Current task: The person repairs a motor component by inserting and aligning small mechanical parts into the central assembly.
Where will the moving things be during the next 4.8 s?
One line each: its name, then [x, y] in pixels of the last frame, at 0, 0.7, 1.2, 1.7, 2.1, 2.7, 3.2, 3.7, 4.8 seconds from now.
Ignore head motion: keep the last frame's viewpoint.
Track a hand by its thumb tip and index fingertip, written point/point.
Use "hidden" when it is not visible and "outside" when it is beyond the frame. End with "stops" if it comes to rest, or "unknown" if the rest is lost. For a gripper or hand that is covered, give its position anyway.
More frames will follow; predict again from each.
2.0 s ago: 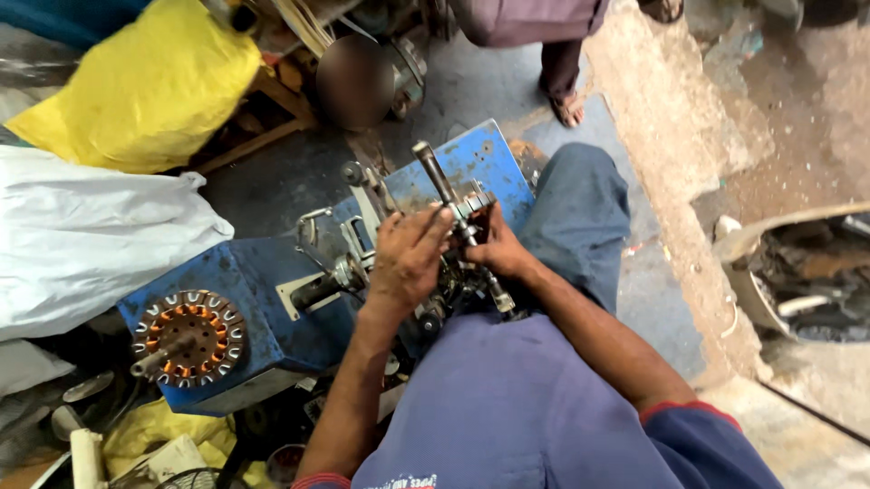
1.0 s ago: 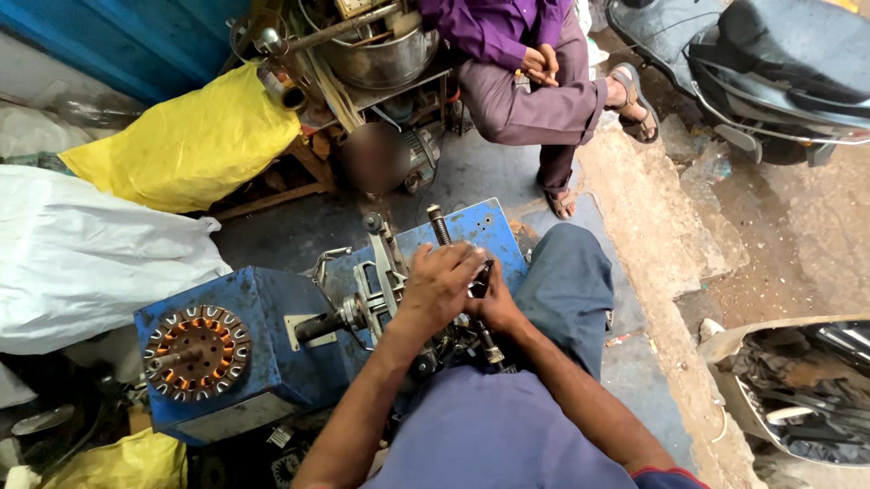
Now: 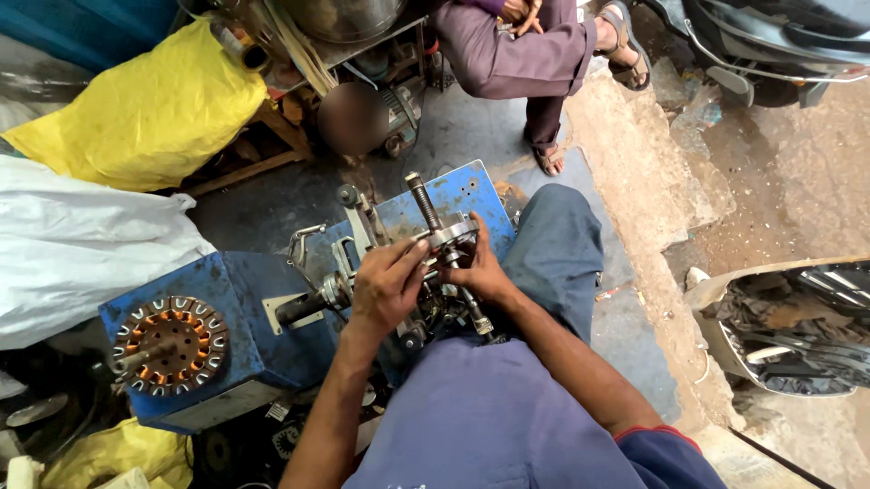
left hand: [427, 264]/[429, 239] [429, 263]/[431, 234] [437, 255]/[441, 228] [472, 246]/[476, 223] [454, 249]/[460, 221] [458, 251]/[467, 227] [430, 267]/[438, 239] [437, 255]/[443, 229] [428, 264]/[432, 239]
right hand: [444, 273]/[471, 213] [447, 273]/[461, 213] [449, 272]/[465, 209] [446, 271]/[472, 210] [442, 270]/[447, 230] [441, 277]/[449, 230] [443, 280]/[452, 232] [445, 278]/[455, 225] [443, 273]/[455, 222]

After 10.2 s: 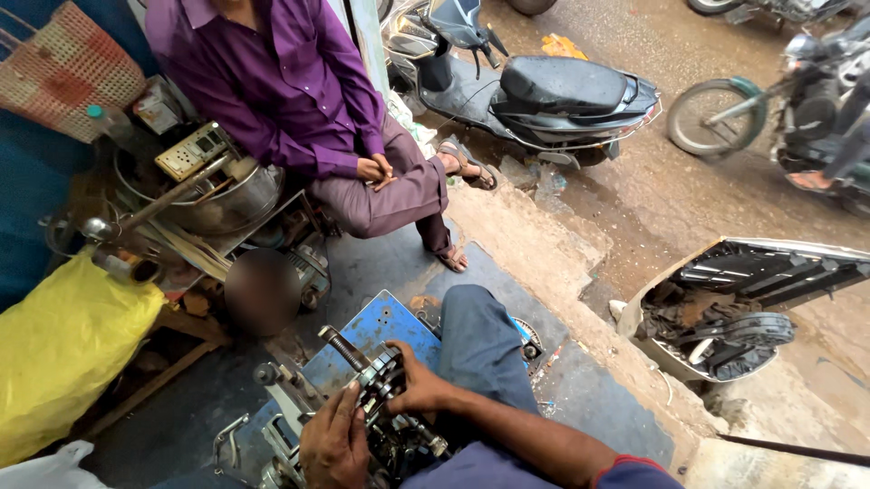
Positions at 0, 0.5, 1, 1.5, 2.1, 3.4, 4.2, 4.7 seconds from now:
right hand: [387, 408]/[386, 341] [389, 413]/[386, 353] [387, 416]/[383, 362] [384, 416]/[380, 362] stops

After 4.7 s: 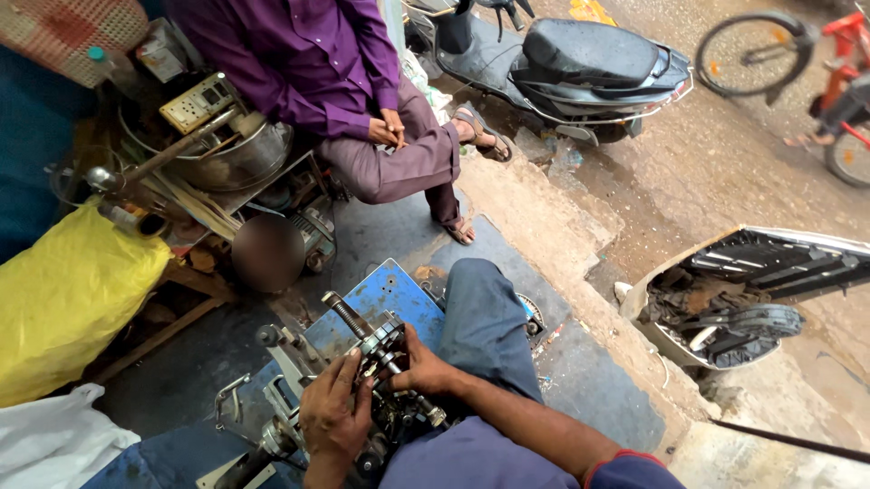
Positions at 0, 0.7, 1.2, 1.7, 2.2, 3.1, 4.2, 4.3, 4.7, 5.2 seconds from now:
silver slotted stator disc on shaft: [377, 341] [376, 343] [375, 351] [375, 356] [360, 364] [380, 339] [367, 346] [366, 344] [366, 337] [372, 336]
left hand: [368, 380]/[355, 350] [370, 361]/[367, 330] [360, 375]/[353, 345] [377, 356]/[379, 328] [354, 396]/[346, 372] [374, 364]/[371, 336] [368, 372]/[361, 337] [353, 384]/[345, 349] [374, 351]/[374, 324] [358, 360]/[361, 335]
right hand: [388, 385]/[387, 325] [391, 388]/[389, 316] [388, 394]/[385, 325] [379, 403]/[382, 330] [376, 404]/[385, 334] [390, 381]/[383, 333] [381, 387]/[381, 319] stops

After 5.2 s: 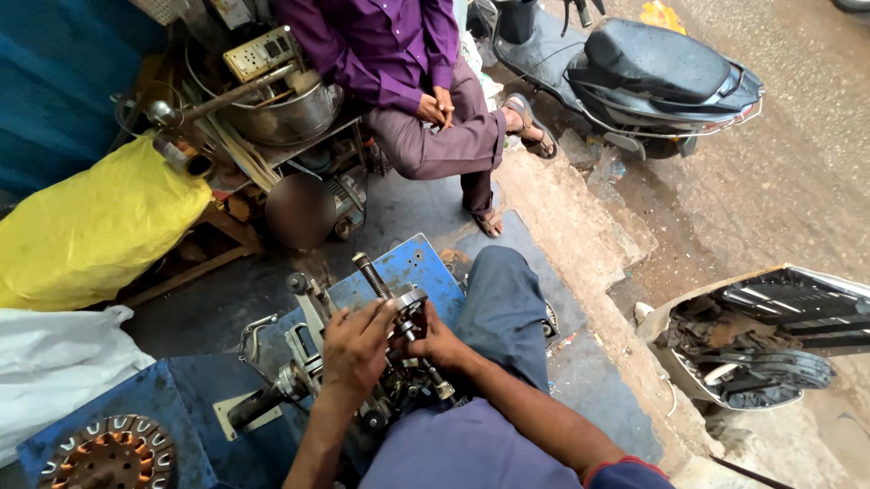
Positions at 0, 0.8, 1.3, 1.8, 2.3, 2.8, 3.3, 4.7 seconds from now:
silver slotted stator disc on shaft: [400, 304] [376, 306] [372, 318] [383, 302] [390, 302] stops
left hand: [385, 325]/[391, 301] [381, 328]/[383, 308] [260, 349]/[255, 327] [364, 334]/[368, 308] [401, 311]/[407, 291] [388, 309]/[389, 289] [381, 334]/[378, 310] [372, 336]/[374, 309]
right hand: [403, 350]/[403, 297] [394, 337]/[409, 286] [516, 241]/[582, 191] [402, 343]/[425, 273] [408, 355]/[415, 288] stops

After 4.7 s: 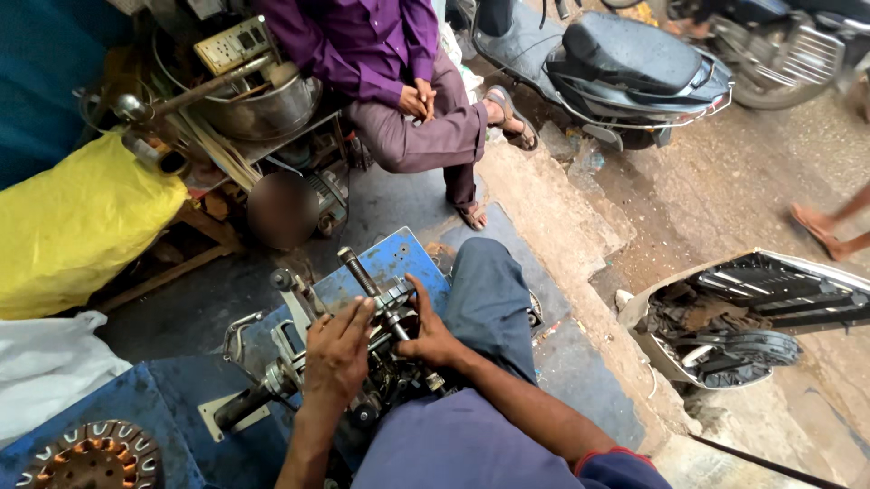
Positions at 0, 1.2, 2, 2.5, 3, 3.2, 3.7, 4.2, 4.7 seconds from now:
silver slotted stator disc on shaft: [385, 299] [390, 299] [392, 294] [394, 299] [384, 303] [394, 313] [410, 311] [406, 305] [400, 300]
left hand: [369, 328]/[370, 300] [374, 324]/[381, 295] [387, 327]/[382, 293] [388, 334]/[372, 294] [393, 334]/[391, 301] [408, 331]/[411, 301] [402, 338]/[407, 306] [389, 351]/[384, 314] [389, 343]/[385, 304]
right hand: [400, 350]/[409, 275] [403, 349]/[414, 274] [413, 343]/[416, 271] [411, 342]/[422, 271] [409, 353]/[412, 279] [417, 367]/[419, 288] [419, 359]/[420, 292] [413, 355]/[418, 286] [414, 349]/[415, 279]

